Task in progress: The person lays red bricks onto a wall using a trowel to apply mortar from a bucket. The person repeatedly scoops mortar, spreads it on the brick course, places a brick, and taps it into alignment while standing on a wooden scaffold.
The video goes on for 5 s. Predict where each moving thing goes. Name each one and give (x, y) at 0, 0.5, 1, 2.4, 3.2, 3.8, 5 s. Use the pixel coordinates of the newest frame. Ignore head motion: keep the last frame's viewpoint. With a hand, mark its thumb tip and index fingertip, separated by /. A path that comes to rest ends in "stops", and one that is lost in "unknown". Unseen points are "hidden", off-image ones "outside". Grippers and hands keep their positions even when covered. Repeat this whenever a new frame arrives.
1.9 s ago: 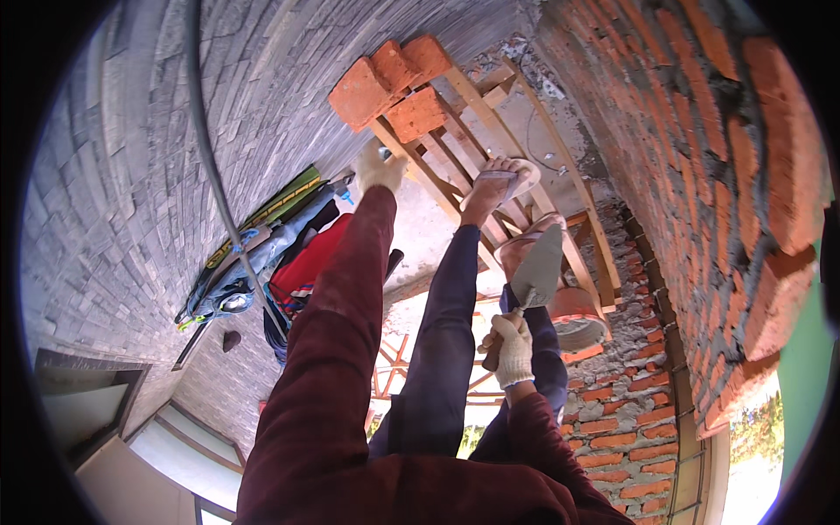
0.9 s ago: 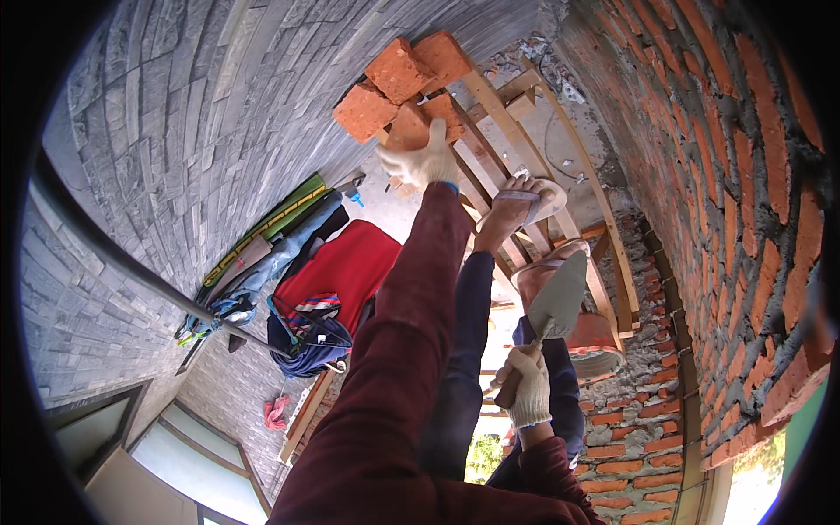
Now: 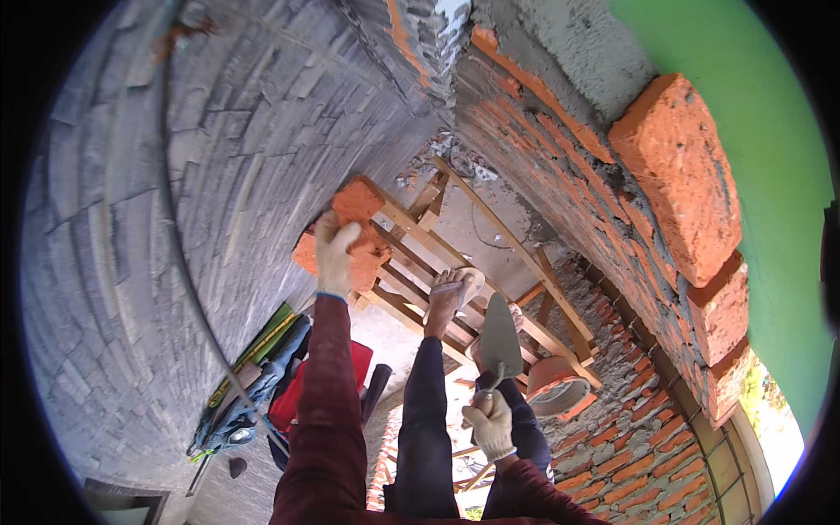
steel trowel: (497, 346) (719, 296) hidden (723, 41) hidden (582, 251) (556, 434)
red half brick: (336, 230) (542, 415) (625, 70) (543, 27) (563, 26) (551, 11) (551, 11)
left hand: (352, 225)/(340, 208) (458, 301)/(513, 305) (550, 111)/(521, 115) (538, 41)/(506, 67) (529, 20)/(530, 72) (442, 286)/(442, 284) (469, 398)/(458, 371)
right hand: (467, 408)/(475, 400) (577, 420)/(607, 402) (730, 394)/(751, 378) (741, 250)/(752, 201) outside (565, 290)/(580, 268) (522, 457)/(521, 454)

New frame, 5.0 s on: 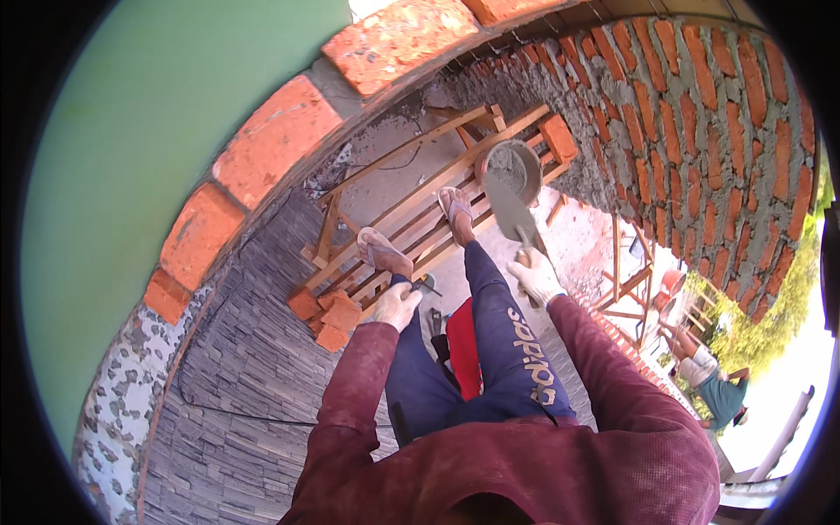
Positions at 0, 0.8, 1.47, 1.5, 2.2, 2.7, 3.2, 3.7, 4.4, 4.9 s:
steel trowel: (512, 214) (549, 235) (455, 279) (432, 262) (369, 291) (358, 339) (374, 430) (344, 417) (169, 325) (188, 257)
orange mortar bucket: (509, 172) (501, 171) (415, 351) (396, 354) (380, 417) (362, 443) (327, 463) (311, 446) (344, 429) (395, 427)
left hand: (422, 291)/(410, 284) (493, 196)/(487, 193) (391, 388)/(378, 377) (388, 401)/(374, 388) (376, 434)/(362, 438) (360, 462)/(348, 460) (350, 480)/(345, 488) (339, 469)/(331, 469) (382, 459)/(368, 453) (420, 451)/(415, 451)
right hand: (511, 264)/(516, 258) (562, 282)/(567, 268) (555, 268)/(540, 249) (551, 262)/(536, 244) (457, 293)/(437, 273) (443, 342)/(430, 324) (439, 434)/(427, 419) (417, 424)/(396, 407) (195, 311)/(206, 307) (211, 251)/(234, 248)

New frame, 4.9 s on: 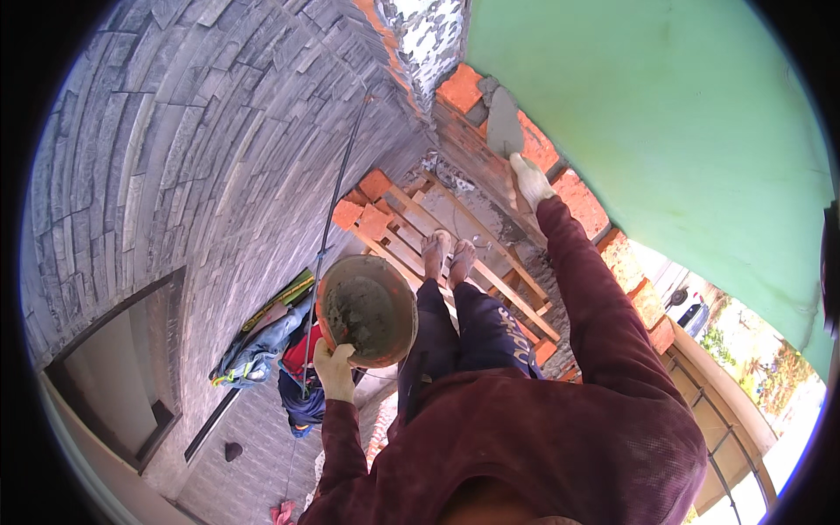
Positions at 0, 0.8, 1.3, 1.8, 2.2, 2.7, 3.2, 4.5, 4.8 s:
steel trowel: (505, 129) (534, 135) (447, 245) (421, 266) (418, 282) (563, 195) (565, 208) (572, 206) (577, 204)
orange mortar bucket: (366, 311) (384, 288) (390, 277) (407, 277) (406, 271) (378, 283) (342, 311) (358, 306) (358, 304)
left hand: (347, 342)/(342, 336) (356, 326)/(350, 326) (358, 301)/(349, 299) (381, 286)/(373, 272) (356, 299)/(346, 286) (340, 314)/(332, 312) (313, 341)/(307, 333) (325, 337)/(317, 336) (323, 331)/(316, 327)
right hand: (515, 155)/(509, 168) (540, 161)/(543, 171) (508, 274)/(511, 259) (474, 295)/(472, 287) (465, 329)/(459, 315) (575, 254)/(579, 234) (570, 234)/(555, 238) (573, 235)/(573, 239) (578, 233)/(580, 239)

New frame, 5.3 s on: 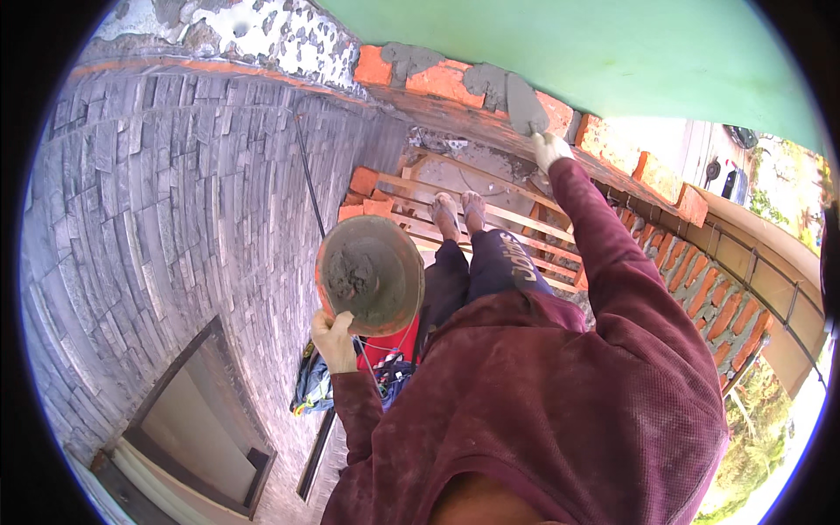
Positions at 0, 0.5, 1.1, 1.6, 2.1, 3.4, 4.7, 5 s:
steel trowel: (526, 109) (507, 111) (496, 100) (548, 129) (563, 153) (411, 220) (404, 58) (389, 68)
orange mortar bucket: (370, 276) (387, 258) (389, 257) (391, 260) (400, 253) (390, 226) (367, 286) (375, 279)
left hand: (350, 309)/(343, 317) (356, 294)/(350, 295) (358, 294)/(353, 294) (365, 297)/(359, 298) (372, 287)/(366, 284) (353, 237)/(341, 219) (356, 319)/(346, 324) (361, 314)/(352, 320)
right hand: (538, 133)/(542, 140) (507, 137)/(514, 146) (499, 127)/(498, 138) (560, 172)/(568, 147) (582, 192)/(591, 183) (469, 249)/(466, 237) (420, 62)/(422, 79) (404, 83)/(415, 97)

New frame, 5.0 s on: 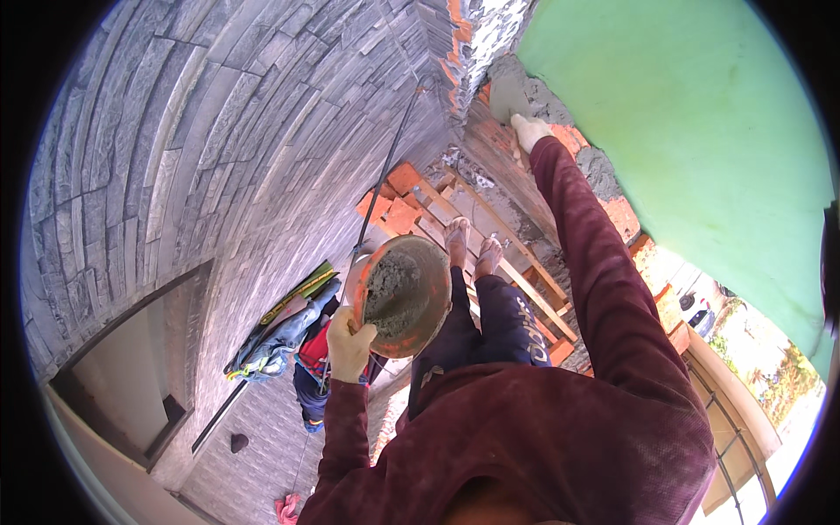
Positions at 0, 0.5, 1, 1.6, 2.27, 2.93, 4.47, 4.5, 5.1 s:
steel trowel: (508, 94) (541, 98) (565, 109) (559, 117) (554, 196) (466, 254) (551, 132) (557, 130) (556, 122)
orange mortar bucket: (399, 297) (406, 282) (406, 281) (427, 262) (437, 236) (490, 220) (418, 281) (423, 282) (432, 275)
left hand: (369, 327)/(357, 329) (373, 313)/(362, 314) (374, 312)/(361, 313) (388, 294)/(372, 298) (396, 247)/(384, 245) (459, 226)/(447, 208) (386, 299)/(378, 297) (387, 302)/(379, 300) (398, 299)/(387, 298)
right hand: (515, 117)/(513, 135) (552, 120)/(551, 138) (570, 143)/(578, 145) (568, 153)/(576, 153) (588, 249)/(591, 236) (495, 298)/(497, 285) (566, 166)/(567, 170) (566, 163)/(569, 167) (563, 158)/(572, 163)

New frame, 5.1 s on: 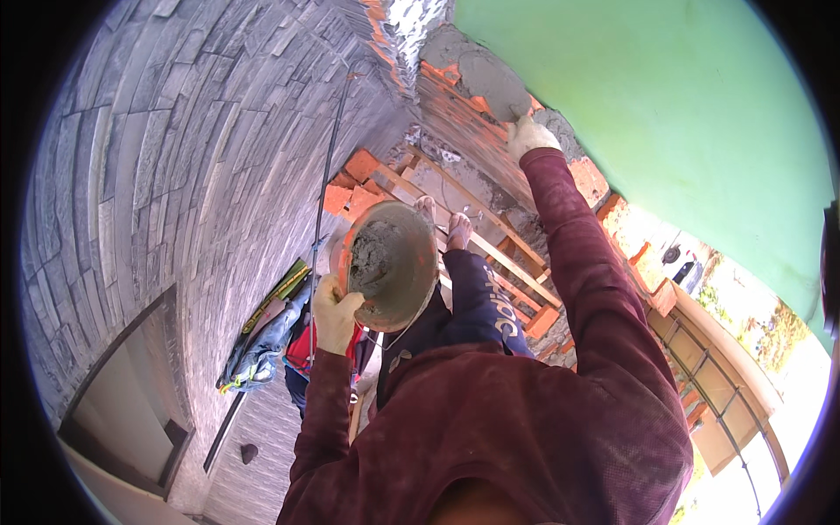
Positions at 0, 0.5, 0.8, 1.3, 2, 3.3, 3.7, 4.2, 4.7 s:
steel trowel: (500, 89) (544, 132) (524, 93) (492, 130) (413, 220) (424, 236) (484, 87) (442, 116) (447, 98)
orange mortar bucket: (386, 265) (375, 264) (383, 267) (385, 260) (404, 240) (363, 267) (368, 286) (365, 268) (369, 259)
left hand: (356, 295)/(344, 295) (344, 297)/(330, 302) (352, 297)/(341, 296) (352, 292)/(340, 295) (373, 240)/(361, 235) (342, 297)/(339, 304) (348, 314)/(344, 316) (343, 303)/(336, 305) (348, 288)/(340, 294)
right hand: (511, 125)/(522, 130) (547, 156)/(551, 158) (540, 123)/(548, 117) (498, 164)/(509, 152) (465, 249)/(468, 231) (484, 249)/(480, 237) (493, 134)/(492, 140) (461, 155)/(470, 140) (449, 128)/(456, 122)

